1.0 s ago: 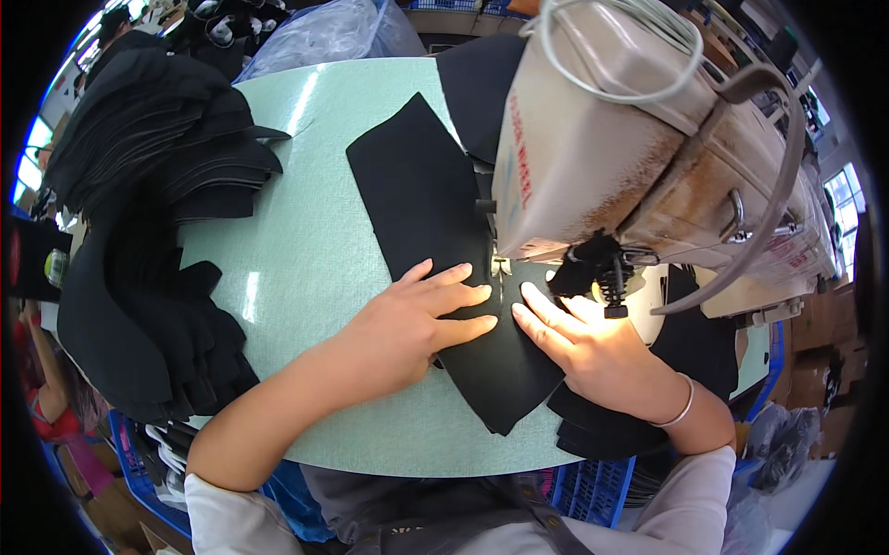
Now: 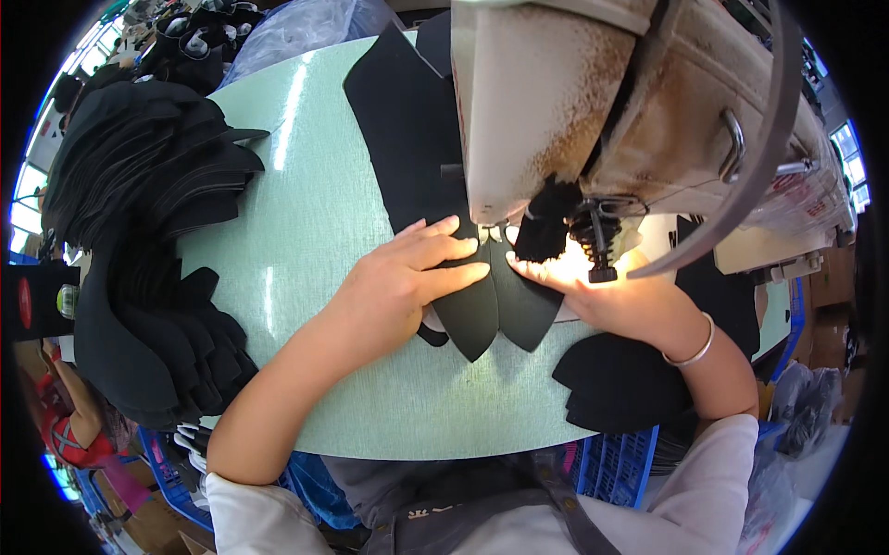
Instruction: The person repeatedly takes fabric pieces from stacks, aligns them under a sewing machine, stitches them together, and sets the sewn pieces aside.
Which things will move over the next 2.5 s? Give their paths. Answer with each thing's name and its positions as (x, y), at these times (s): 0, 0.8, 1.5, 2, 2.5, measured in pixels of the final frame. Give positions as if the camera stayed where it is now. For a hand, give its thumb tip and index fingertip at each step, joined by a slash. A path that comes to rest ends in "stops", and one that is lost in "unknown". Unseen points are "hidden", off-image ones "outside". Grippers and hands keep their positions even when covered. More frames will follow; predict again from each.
large black fabric piece: (424, 173) (424, 148) (418, 118) (415, 110) (427, 102)
small black fabric piece: (525, 298) (510, 257) (504, 237) hidden hidden
left hand: (427, 294)/(477, 272) (448, 303)/(471, 282) (445, 279)/(466, 258) (444, 276)/(468, 243) (463, 262)/(484, 224)
right hand: (549, 293)/(538, 273) (556, 297)/(520, 271) (550, 281)/(534, 261) (545, 273)/(515, 249) (551, 259)/(517, 225)

